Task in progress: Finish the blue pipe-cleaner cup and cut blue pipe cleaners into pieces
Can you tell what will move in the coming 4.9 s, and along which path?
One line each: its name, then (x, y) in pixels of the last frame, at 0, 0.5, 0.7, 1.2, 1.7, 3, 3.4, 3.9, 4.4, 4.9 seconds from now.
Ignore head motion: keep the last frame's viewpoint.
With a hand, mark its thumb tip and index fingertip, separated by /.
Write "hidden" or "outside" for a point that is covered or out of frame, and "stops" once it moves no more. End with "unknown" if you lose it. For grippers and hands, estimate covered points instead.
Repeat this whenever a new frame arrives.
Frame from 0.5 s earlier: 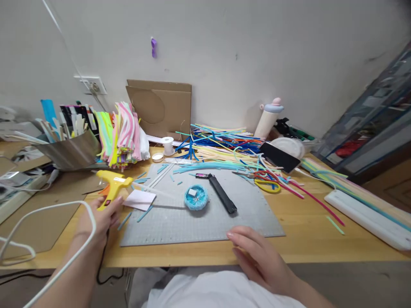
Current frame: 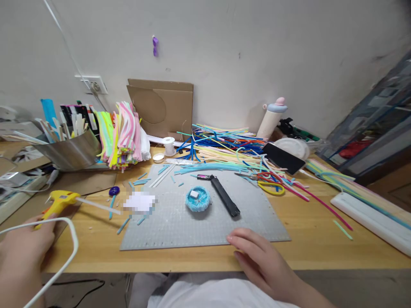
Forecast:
blue pipe-cleaner cup: (198, 200) (198, 200) (198, 200) (210, 186) (210, 202) (209, 191) (197, 182) (211, 192) stops
black utility knife: (225, 197) (225, 197) (225, 197) (225, 197) (225, 197) (225, 197) (221, 190) (222, 178) (208, 191) (148, 173)
right hand: (244, 254)/(228, 242) (225, 206)/(215, 202) (214, 190)/(206, 186) (214, 188)/(213, 174) (216, 200)/(209, 184) (213, 196)/(209, 183) (222, 195)/(222, 186) (222, 171)/(219, 172) (213, 194)/(209, 170) (222, 178)/(220, 167)

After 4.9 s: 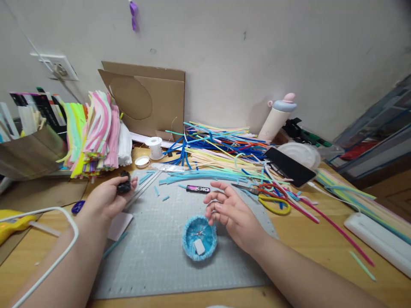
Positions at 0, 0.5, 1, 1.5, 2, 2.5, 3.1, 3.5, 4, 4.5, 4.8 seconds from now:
blue pipe-cleaner cup: (200, 239) (200, 239) (201, 210) (194, 216) (195, 219) (198, 221) (194, 224) (198, 223) (201, 221) stops
black utility knife: (124, 185) (132, 181) (130, 178) stops
left hand: (130, 182)/(130, 178) (162, 185)/(155, 170) (202, 220)/(198, 207) (193, 210)/(191, 202) (193, 210)/(191, 215) (168, 191)/(171, 188) (169, 194)/(170, 190) (170, 192)/(171, 190) (205, 236)/(199, 206) (204, 237)/(199, 207) (202, 244)/(199, 207)
right hand: (215, 204)/(213, 186) (208, 214)/(203, 202) (206, 202)/(205, 197) (199, 216)/(196, 210) (202, 213)/(194, 210) (200, 248)/(190, 206) (194, 233)/(187, 209) (202, 221)/(193, 199) (204, 215)/(204, 190) (206, 214)/(205, 198) (206, 233)/(204, 212)

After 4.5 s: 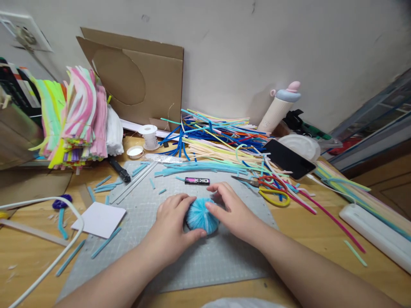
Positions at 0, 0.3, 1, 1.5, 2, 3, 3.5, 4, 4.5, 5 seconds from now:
blue pipe-cleaner cup: (202, 216) (202, 216) (199, 209) (201, 216) (205, 206) (198, 221) (199, 226) (200, 228) (201, 227) (198, 221)
left hand: (204, 231)/(198, 200) (202, 238)/(199, 200) (194, 205)/(194, 204) (204, 218)/(201, 224) (193, 220)/(205, 215) (197, 213)/(193, 212) (201, 220)/(199, 218) (202, 222)/(200, 222) (199, 223)/(199, 220) (193, 216)/(194, 218)
right hand: (207, 208)/(206, 191) (207, 228)/(204, 206) (210, 214)/(205, 207) (204, 219)/(204, 221) (217, 191)/(202, 189) (205, 220)/(202, 198) (204, 221)/(198, 204) (205, 221)/(197, 206) (204, 219)/(198, 205) (204, 217)/(199, 201)

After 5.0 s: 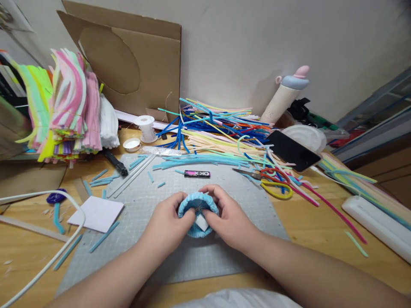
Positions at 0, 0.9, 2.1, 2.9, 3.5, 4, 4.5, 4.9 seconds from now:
blue pipe-cleaner cup: (198, 215) (200, 217) (197, 208) (201, 213) (196, 208) (196, 210) (196, 213) (198, 206)
left hand: (193, 210)/(194, 211) (194, 215)/(195, 215) (196, 204)/(196, 199) (197, 209)/(197, 213) (197, 204)/(196, 198) (199, 204)/(198, 205) (200, 208)/(196, 216) (198, 206)/(198, 201)
right hand: (204, 211)/(199, 195) (205, 211)/(198, 199) (202, 207)/(202, 190) (202, 210)/(201, 190) (201, 208)/(202, 188) (201, 205)/(204, 186) (201, 207)/(201, 190) (203, 201)/(202, 189)

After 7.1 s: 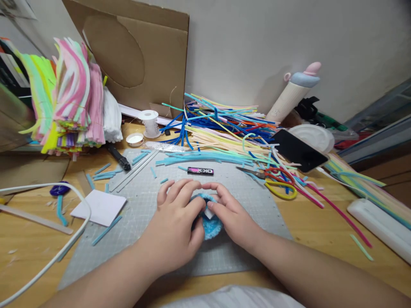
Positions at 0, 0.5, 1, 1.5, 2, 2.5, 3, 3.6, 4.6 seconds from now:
blue pipe-cleaner cup: (209, 217) (207, 223) (208, 227) (205, 219) (202, 206) (207, 207) stops
left hand: (197, 219)/(206, 213) (194, 222)/(207, 213) (193, 224)/(204, 216) (193, 219)/(203, 215) (201, 208)/(197, 189) (206, 212)/(197, 186) (209, 214)/(202, 191) (203, 211)/(206, 198) (197, 206)/(204, 204)
right hand: (206, 204)/(202, 189) (205, 207)/(200, 192) (205, 209)/(199, 194) (204, 215)/(201, 191) (210, 192)/(211, 182) (206, 202)/(207, 184) (208, 200)/(209, 188) (208, 201)/(210, 184) (208, 205)/(209, 186)

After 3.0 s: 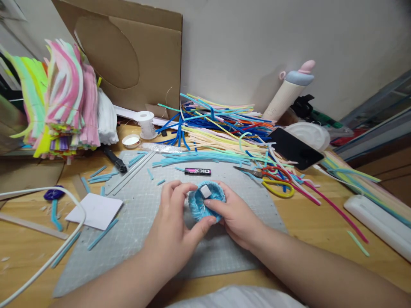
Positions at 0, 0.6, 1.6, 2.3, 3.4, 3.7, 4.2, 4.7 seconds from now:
blue pipe-cleaner cup: (206, 203) (207, 202) (206, 205) (204, 220) (204, 210) (204, 210) (204, 212) (205, 215)
left hand: (206, 215)/(199, 192) (200, 212)/(203, 198) (194, 207)/(201, 205) (194, 213)/(201, 219) (193, 209)/(200, 210) (194, 212)/(203, 213) (197, 211)/(204, 216) (200, 210)/(200, 217)
right hand: (204, 201)/(206, 188) (205, 201)/(207, 185) (205, 206)/(206, 187) (203, 201)/(196, 194) (203, 210)/(199, 187) (203, 210)/(200, 187) (204, 213)/(197, 189) (205, 213)/(194, 193)

